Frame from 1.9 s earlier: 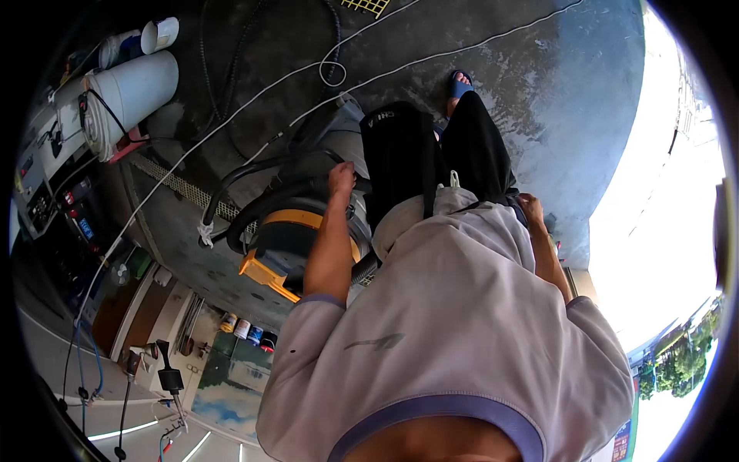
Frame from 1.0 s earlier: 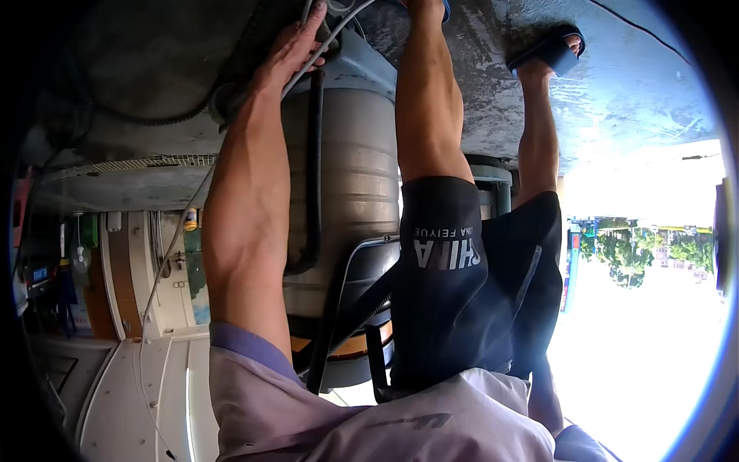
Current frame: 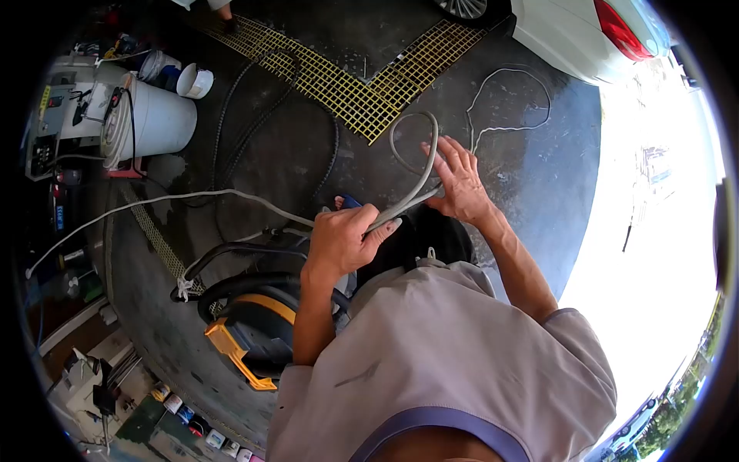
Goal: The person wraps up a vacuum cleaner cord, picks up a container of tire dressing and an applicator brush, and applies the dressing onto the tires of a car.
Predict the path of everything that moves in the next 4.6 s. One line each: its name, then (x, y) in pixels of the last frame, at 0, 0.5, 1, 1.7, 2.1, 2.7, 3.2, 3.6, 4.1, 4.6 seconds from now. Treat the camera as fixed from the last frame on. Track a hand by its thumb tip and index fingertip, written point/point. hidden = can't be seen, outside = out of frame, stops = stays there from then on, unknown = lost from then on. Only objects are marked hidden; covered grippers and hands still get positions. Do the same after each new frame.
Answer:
gray power cord: (406, 199) (255, 174) (172, 120) (121, 235) (147, 279) (184, 331) (221, 285) (253, 252) stops
left hand: (394, 222)/(365, 227) (125, 363)/(121, 331) (103, 342)/(122, 326) (217, 353)/(181, 245) (151, 351)/(181, 346) (140, 448)/(141, 435) (169, 338)/(180, 338) (308, 379)/(306, 385) (486, 289)/(495, 286) (526, 331)/(524, 324)
right hand: (431, 194)/(430, 150) (417, 207)/(419, 192) (302, 210)/(297, 159) unknown

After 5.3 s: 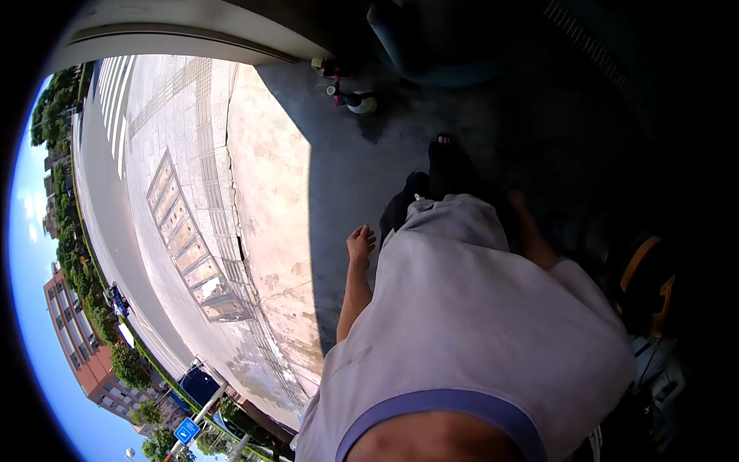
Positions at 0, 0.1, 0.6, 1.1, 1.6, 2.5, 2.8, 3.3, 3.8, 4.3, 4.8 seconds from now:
yellow cut-open plastic jug: (323, 65) (323, 65) (323, 65) (323, 65) (323, 65) (288, 87) (262, 135) (294, 274) (396, 354) (459, 406) (502, 428)
red and black applicator brush: (336, 81) (336, 81) (336, 81) (336, 81) (336, 81) (290, 110) (269, 159) (307, 284) (392, 347) (445, 411) (479, 445)
left hand: (366, 225)/(368, 226) (341, 221)/(344, 221) (284, 195)/(286, 196) (239, 127)/(240, 129) (304, 74)/(311, 59) (267, 92)/(279, 79) (239, 133)/(257, 119) (278, 247)/(299, 248) (395, 329)/(413, 334) (466, 392)/(476, 395) (513, 416)/(516, 418)
right hand: (505, 188)/(504, 186) (486, 152)/(485, 150) (421, 180)/(425, 180) (349, 215)/(352, 216) (302, 125)/(311, 127) (289, 114)/(294, 115) (267, 168)/(272, 171) (283, 285)/(290, 289) (364, 342)/(369, 343) (434, 404)/(434, 399) (479, 444)/(488, 438)

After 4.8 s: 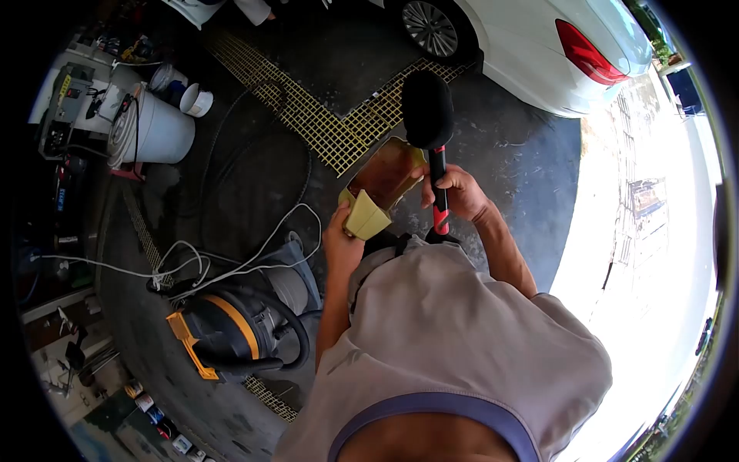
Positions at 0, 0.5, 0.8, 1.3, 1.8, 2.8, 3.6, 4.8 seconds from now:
yellow cut-open plastic jug: (381, 187) (341, 87) (332, 45) (342, 26) (369, 50) (376, 53) (372, 52) (377, 55)
red and black applicator brush: (435, 150) (444, 109) (426, 49) (392, 43) (387, 62) (366, 75) (374, 63) (394, 67)
left hand: (365, 223)/(354, 207) (314, 109)/(312, 94) (309, 60)/(307, 53) (321, 33)/(325, 28) (352, 56)/(354, 55) (323, 118)/(322, 121) (354, 62)/(357, 58) (365, 55)/(370, 54)
right hand: (441, 184)/(415, 176) (439, 123)/(430, 123) (417, 56)/(412, 59) (377, 45)/(381, 55) (376, 63)/(374, 66) (355, 73)/(359, 77) (382, 66)/(384, 69) (396, 69)/(393, 73)

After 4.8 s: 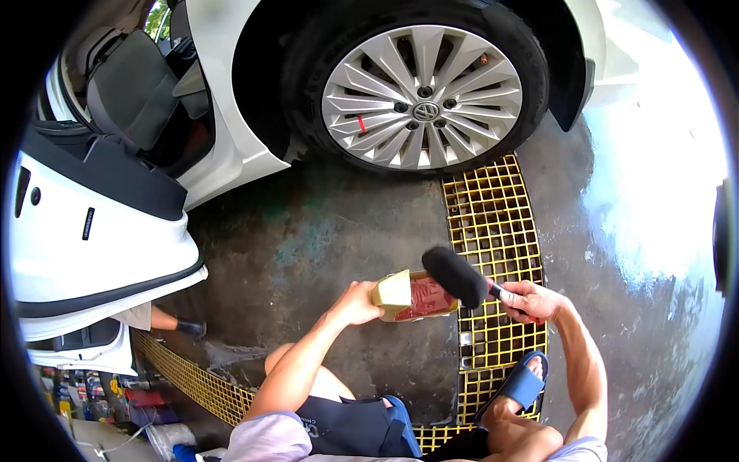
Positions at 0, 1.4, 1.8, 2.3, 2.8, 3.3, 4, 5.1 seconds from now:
yellow cut-open plastic jug: (413, 296) (394, 305) (394, 310) (403, 308) (405, 305) (406, 305) (410, 307) (414, 305)
red and black applicator brush: (483, 288) (344, 76) (379, 211) (453, 21) (540, 160) (432, 19) (530, 200) (517, 159)
left hand: (381, 310)/(383, 293) (367, 321)/(370, 306) (365, 318)/(374, 305) (363, 318)/(368, 303) (366, 311)/(368, 297) (365, 313)/(366, 298) (366, 318)/(369, 299) (369, 320)/(374, 300)
right hand: (501, 293)/(491, 300) (335, 117)/(361, 84) (383, 222)/(385, 200) (463, 71)/(482, 40) (531, 173)/(543, 166) (507, 52)/(459, 19) (527, 211)/(539, 199) (497, 179)/(522, 171)

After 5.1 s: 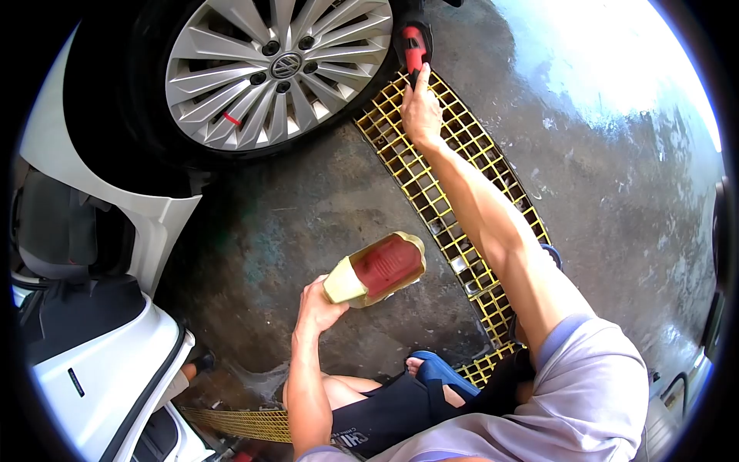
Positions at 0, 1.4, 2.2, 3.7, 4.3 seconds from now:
red and black applicator brush: (415, 58) (356, 148) (344, 143) (224, 169) (286, 183)
right hand: (402, 89)/(427, 67) (357, 161)/(361, 159) (332, 152)/(340, 160) (249, 187)/(249, 166) (312, 187)/(307, 171)

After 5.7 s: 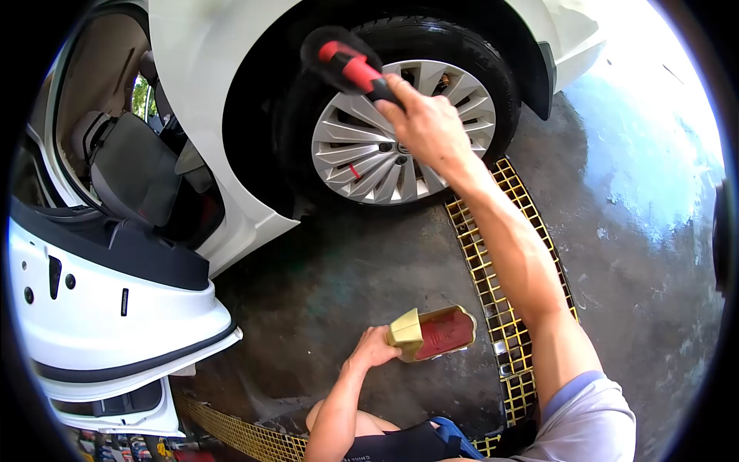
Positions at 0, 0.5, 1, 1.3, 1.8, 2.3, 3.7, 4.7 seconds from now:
yellow cut-open plastic jug: (432, 334) (432, 333) (429, 335) (428, 335) (431, 333) (429, 332) (425, 335) (525, 362)
red and black applicator brush: (359, 73) (450, 104) (343, 139) (322, 210) (385, 62) (311, 163) (313, 240) (631, 337)
left hand: (397, 350)/(397, 336) (398, 348)/(398, 334) (397, 350)/(397, 337) (397, 350)/(397, 335) (397, 350)/(399, 336) (397, 351)/(396, 337) (400, 353)/(402, 335) (497, 427)/(486, 409)
right hand: (382, 110)/(393, 88) (465, 104)/(429, 116) (351, 143)/(328, 169) (330, 212)/(333, 236) (359, 91)/(377, 104) (336, 183)/(354, 172) (321, 249)/(315, 267) (642, 397)/(627, 391)

